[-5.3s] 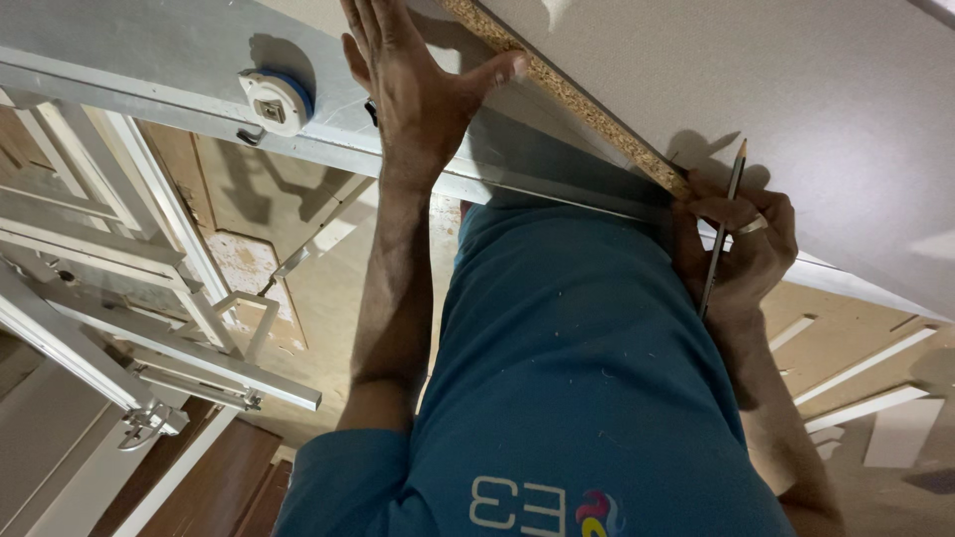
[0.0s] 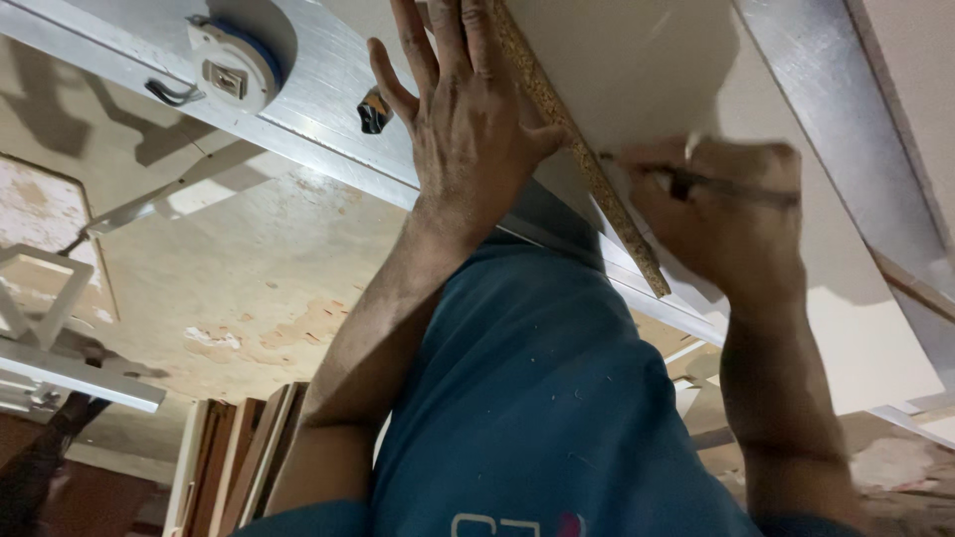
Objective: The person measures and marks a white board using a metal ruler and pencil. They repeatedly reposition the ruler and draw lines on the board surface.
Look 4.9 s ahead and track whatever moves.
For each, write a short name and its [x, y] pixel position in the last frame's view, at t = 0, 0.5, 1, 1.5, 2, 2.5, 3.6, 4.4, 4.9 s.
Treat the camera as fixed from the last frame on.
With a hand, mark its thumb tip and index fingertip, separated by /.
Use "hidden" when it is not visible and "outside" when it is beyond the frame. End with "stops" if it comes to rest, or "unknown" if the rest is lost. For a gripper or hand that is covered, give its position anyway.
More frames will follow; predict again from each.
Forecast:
dark striped pencil: [701, 179] [718, 242] [733, 296] [746, 343] [802, 259] [780, 206] [766, 214] [775, 226] [910, 203]
narrow particleboard straightedge strip: [545, 97] [536, 82] [543, 121] [549, 140] [452, 121] [423, 127] [446, 138] stops
long white laminated board: [679, 112] [679, 112] [679, 112] [679, 112] [677, 179] [673, 145] [650, 189] [637, 195] [647, 198]
left hand: [573, 129]/outside [577, 139]/outside [558, 142]/outside [527, 116]/outside [442, 90]/outside [430, 90]/[318, 28] outside outside unknown

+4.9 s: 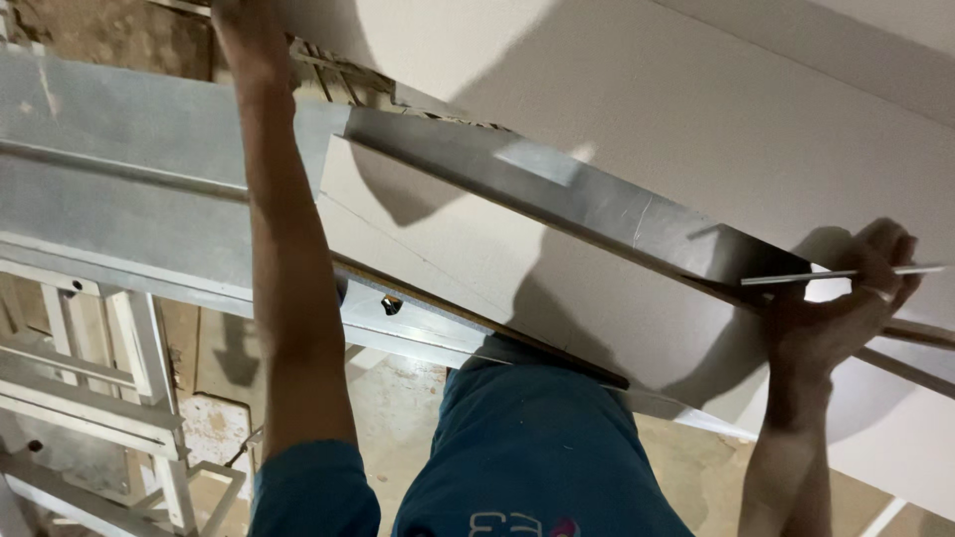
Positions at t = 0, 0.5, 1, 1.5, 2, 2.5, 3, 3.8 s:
dark striped pencil: [843, 274] [878, 261] [809, 438] [790, 457] [618, 435] [609, 427] [740, 494] outside
white and blue tape measure: [319, 307] [319, 307] [319, 307] [319, 307] [339, 311] [552, 438] [556, 395] [435, 314]
long white laminated board: [671, 134] [710, 117] [634, 319] [630, 359] [581, 374] stops
right hand: [802, 259]/[862, 242] [893, 244]/[885, 239] [809, 395]/[812, 410] [767, 435]/[798, 426] [608, 400]/[618, 385] [569, 414]/[579, 407] [706, 452]/[716, 451] outside/[948, 525]

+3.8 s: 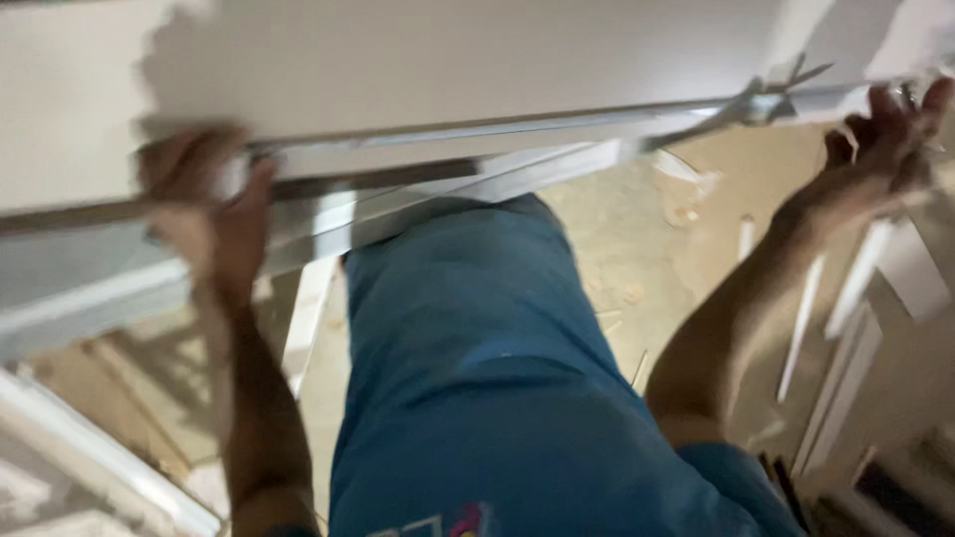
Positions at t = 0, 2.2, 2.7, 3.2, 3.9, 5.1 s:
dark striped pencil: [910, 119] [494, 171] [494, 169] [508, 169] [255, 98] outside
white and blue tape measure: [231, 173] hidden hidden hidden [14, 260] outside
left hand: [261, 172]/[239, 153] [291, 166]/[280, 157] [294, 166]/[286, 162] [294, 153]/[288, 146] outside outside
right hand: [915, 130]/[920, 92] [462, 164]/[442, 154] [461, 161]/[441, 150] [467, 167]/[450, 162] [226, 122]/[204, 119] outside

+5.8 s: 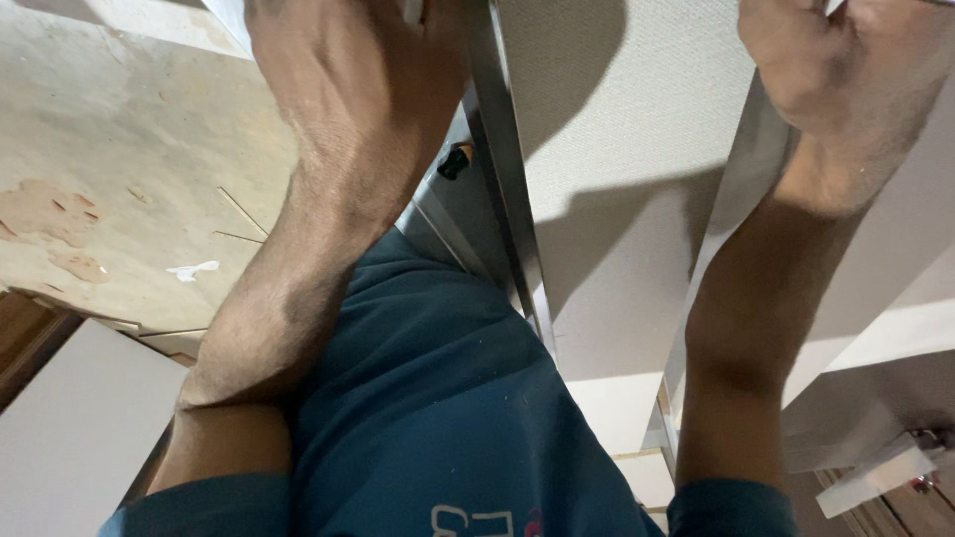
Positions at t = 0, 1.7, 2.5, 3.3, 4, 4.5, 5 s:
dark striped pencil: hidden hidden [508, 334] [508, 345] [516, 371] stops
narrow particleboard straightedge strip: [497, 134] [497, 134] [461, 154] [486, 167] [475, 188] stops
white and blue tape measure: [410, 9] [289, 28] [330, 42] stops
left hand: outside outside [458, 189]/[441, 110] [496, 199]/[507, 113] [435, 173]/[470, 62] [426, 183]/[465, 86] [425, 184]/[464, 84]
right hand: [816, 2]/[794, 19] [801, 41]/[780, 73] [497, 317]/[504, 323] [490, 321]/[500, 333] [494, 351]/[509, 357] [503, 350]/[512, 366] [501, 347]/[506, 361]

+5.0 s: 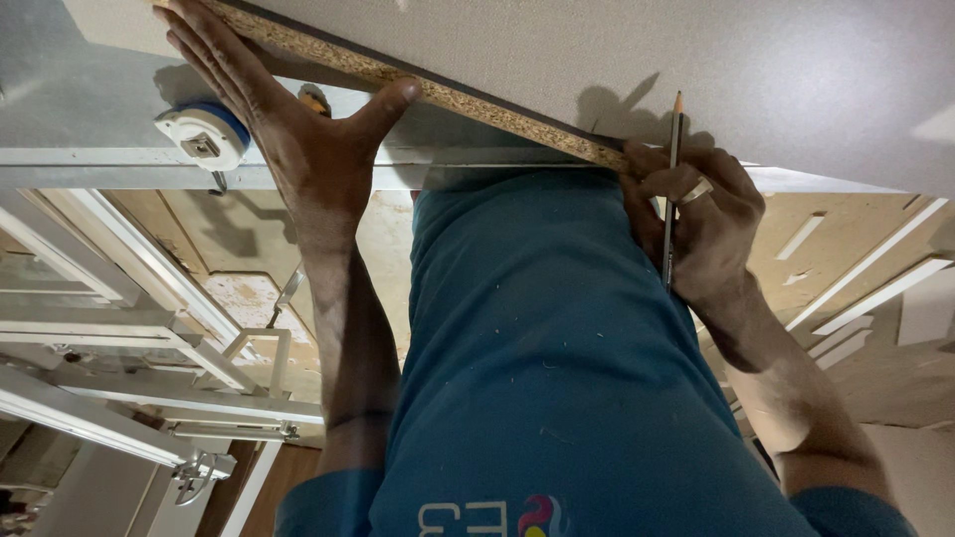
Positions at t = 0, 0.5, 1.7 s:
dark striped pencil: [673, 189] [668, 194] [690, 177]
narrow particleboard straightedge strip: [395, 81] [400, 85] [422, 69]
left hand: [394, 125]/[221, 57] [400, 114]/[223, 54] [419, 108]/[258, 48]
right hand: [622, 176]/[642, 185] [621, 171]/[642, 183] [638, 170]/[658, 173]

